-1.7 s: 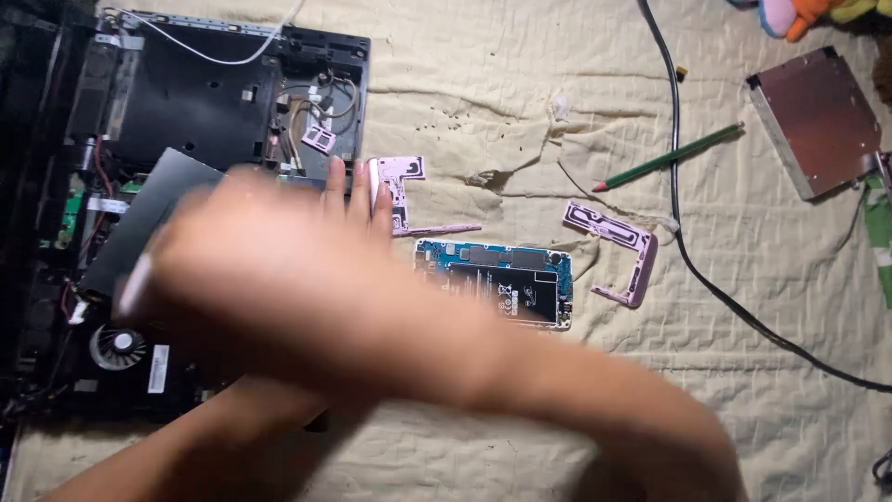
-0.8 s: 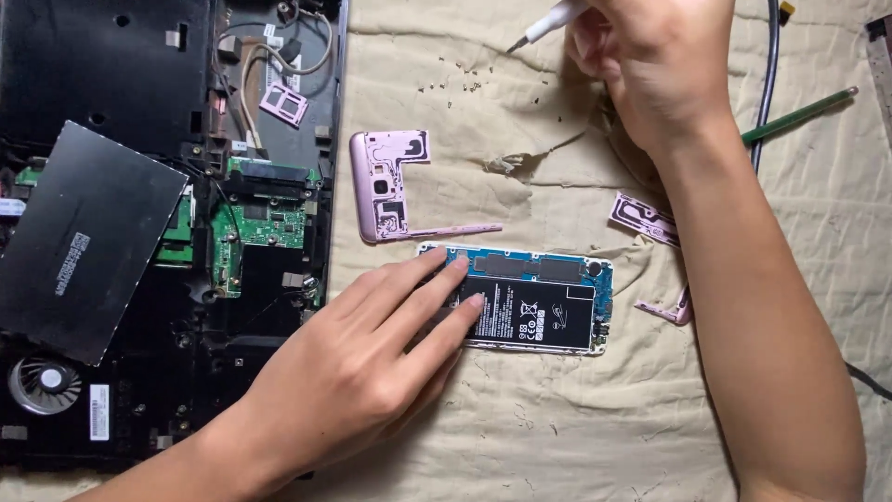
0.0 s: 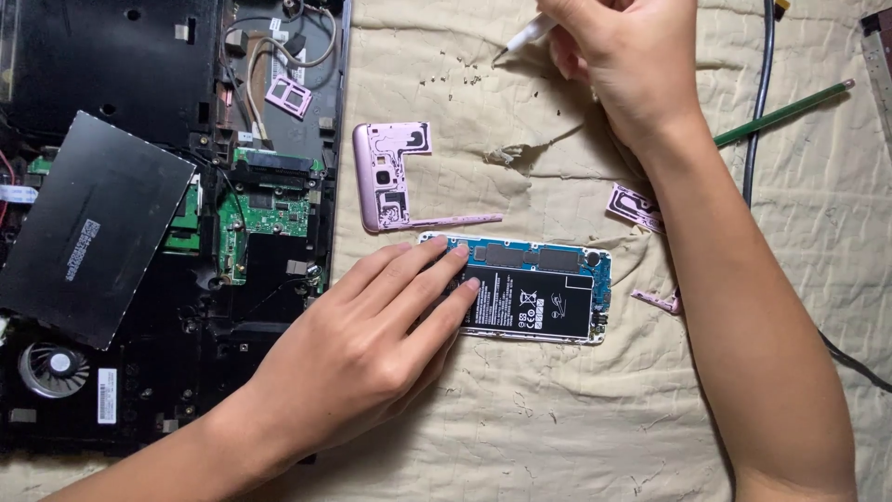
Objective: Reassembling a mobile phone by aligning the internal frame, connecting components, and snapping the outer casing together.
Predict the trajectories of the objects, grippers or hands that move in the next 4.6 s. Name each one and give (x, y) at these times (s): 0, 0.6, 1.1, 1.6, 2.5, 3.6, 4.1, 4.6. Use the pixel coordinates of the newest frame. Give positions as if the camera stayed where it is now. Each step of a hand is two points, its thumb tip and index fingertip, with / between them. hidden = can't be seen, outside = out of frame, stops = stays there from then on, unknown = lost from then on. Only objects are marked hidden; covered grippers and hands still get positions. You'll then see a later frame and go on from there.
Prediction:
white precision screwdriver: (544, 25) (619, 177) (519, 284) (719, 64) (677, 95) (508, 267) (501, 271) (498, 272)
tiny screw: (493, 64) hidden hidden hidden (578, 108) hidden hidden hidden
left hand: (447, 332)/(464, 277) (431, 302)/(438, 255) (441, 307)/(434, 269) (462, 199)/(452, 195) (458, 346)/(449, 265) (443, 348)/(409, 266) stops
right hand: outside/(557, 21) (548, 171)/(584, 157) (483, 296)/(493, 282) (688, 42)/(699, 55) (651, 69)/(661, 83) (474, 273)/(474, 258) (470, 280)/(468, 260) (469, 286)/(469, 267)

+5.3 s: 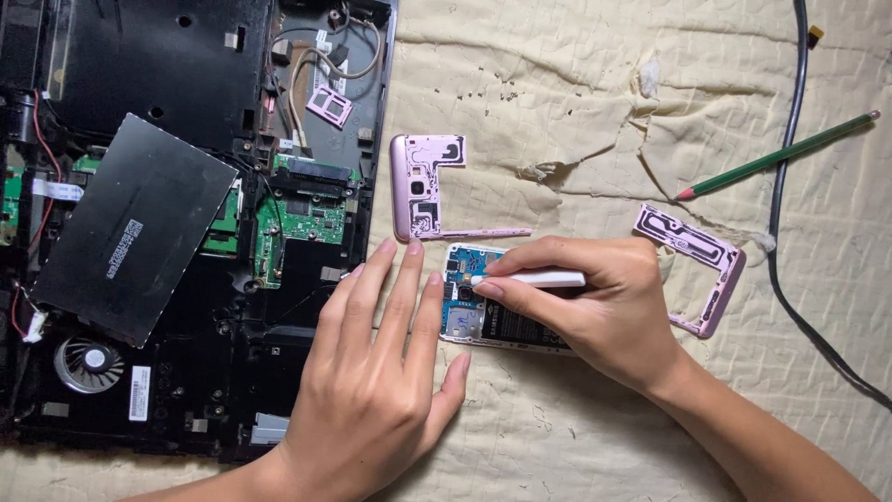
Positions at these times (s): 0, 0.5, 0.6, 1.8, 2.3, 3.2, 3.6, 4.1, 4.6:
white precision screwdriver: (524, 280) (521, 281) (521, 281) (521, 281) (540, 268) (527, 272) (524, 275) stops
left hand: (462, 361)/(432, 274) (461, 361)/(431, 272) (461, 361)/(431, 273) (463, 363)/(451, 275) (458, 352)/(447, 276) (455, 342)/(447, 280) stops
right hand: (493, 292)/(492, 275) (492, 292)/(491, 275) (491, 293)/(491, 275) (490, 290)/(488, 277) (505, 274)/(506, 266) (493, 280)/(498, 270) (489, 280)/(497, 274) (485, 273)/(497, 273) (482, 267)/(495, 271)

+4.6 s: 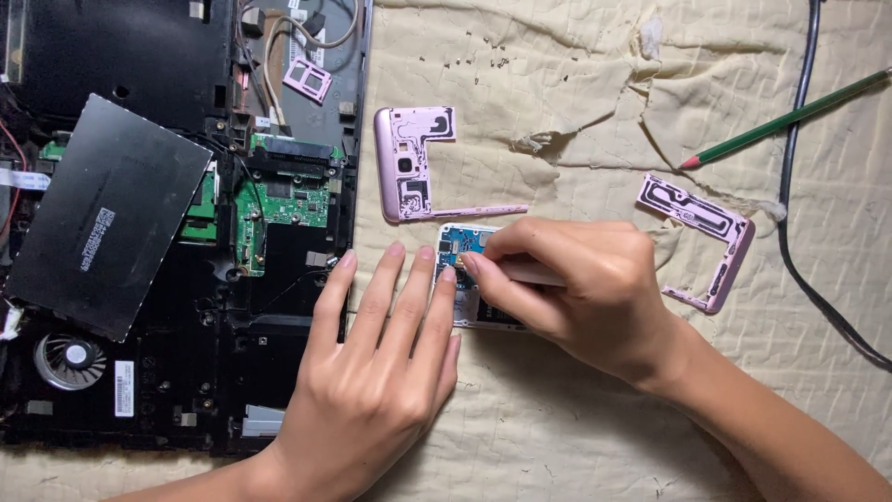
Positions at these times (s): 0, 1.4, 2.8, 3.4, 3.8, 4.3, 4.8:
left hand: (449, 334)/(439, 269) (437, 347)/(434, 295) (436, 346)/(441, 286) (432, 345)/(434, 295) (434, 339)/(429, 292) (436, 339)/(437, 278) (436, 339)/(436, 285)
right hand: (474, 257)/(488, 261) (451, 267)/(466, 248) (445, 278)/(451, 243) (438, 270)/(455, 247) (468, 305)/(453, 268) (460, 299)/(466, 265) (479, 314)/(477, 279)

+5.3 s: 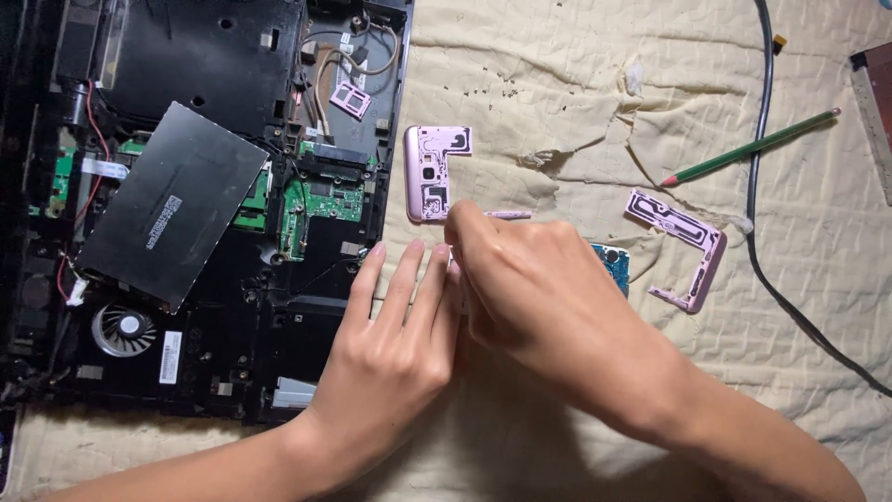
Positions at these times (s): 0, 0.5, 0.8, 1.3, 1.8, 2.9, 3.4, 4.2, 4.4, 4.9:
white precision screwdriver: hidden (626, 103) (644, 95) (570, 249) (555, 253) (565, 273) (558, 279) (679, 256) (665, 257) (658, 255)
tiny screw: hidden (564, 104) (570, 99) (489, 294) (475, 295) (469, 290) (473, 289) hidden hidden hidden
left hand: (442, 321)/(444, 266) (460, 328)/(447, 264) (462, 328)/(448, 263) (480, 303)/(481, 257) (470, 303)/(472, 281) (466, 288)/(463, 274) (468, 288)/(465, 274) (514, 399)/(525, 299) (517, 413)/(527, 302) (517, 407)/(526, 301)
right hand: (465, 275)/(474, 250) (613, 96)/(610, 89) (632, 81)/(632, 67) (568, 218)/(543, 207) (548, 230)/(527, 221) (549, 254)/(527, 238) (537, 271)/(525, 247) (654, 267)/(636, 220) (646, 271)/(629, 226) (643, 278)/(622, 225)

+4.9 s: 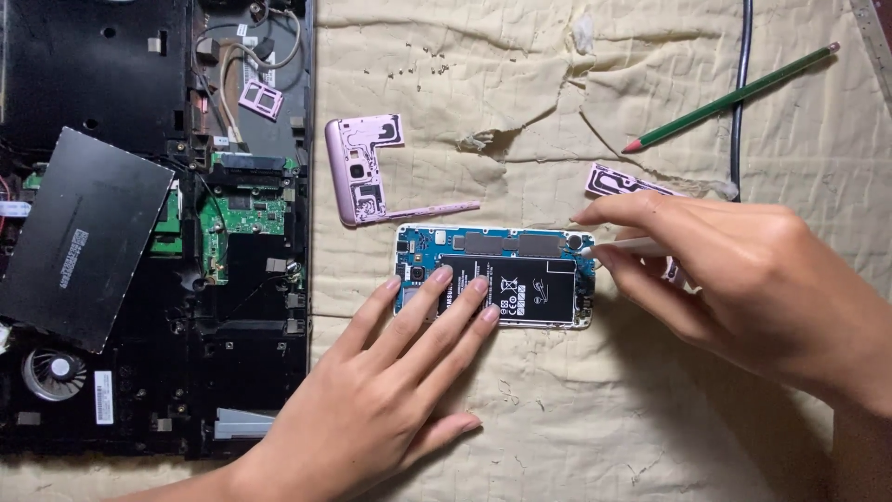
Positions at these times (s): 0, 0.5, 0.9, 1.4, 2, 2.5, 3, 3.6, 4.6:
white precision screwdriver: (636, 248) (634, 249) (632, 251) (617, 259) (601, 260) (613, 258) (607, 252) (613, 259) (610, 264)
right hand: (622, 274)/(591, 217) (620, 276)/(589, 220) (613, 271)/(590, 220) (587, 254)/(595, 225) (608, 266)/(586, 228) (572, 276)/(596, 226) (611, 256)/(594, 216) (606, 267)/(594, 228) (602, 288)/(597, 267)

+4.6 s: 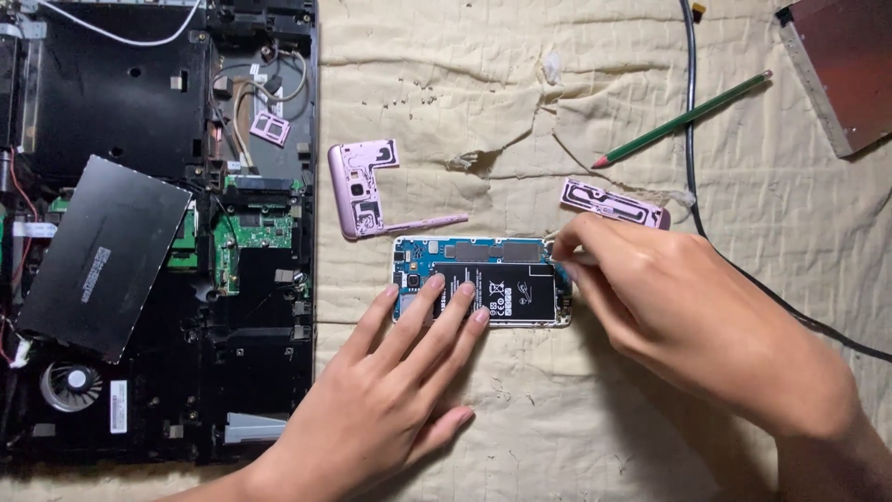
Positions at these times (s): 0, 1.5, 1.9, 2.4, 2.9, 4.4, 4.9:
white precision screwdriver: (583, 258) (578, 257) (605, 239) (642, 215) (684, 188) (686, 206) (740, 180)
right hand: (577, 280)/(572, 262) (563, 266)/(571, 261) (576, 275)/(588, 264) (568, 255)/(573, 257) (665, 190)/(648, 170) (658, 207)/(646, 193) (680, 198)/(695, 187)

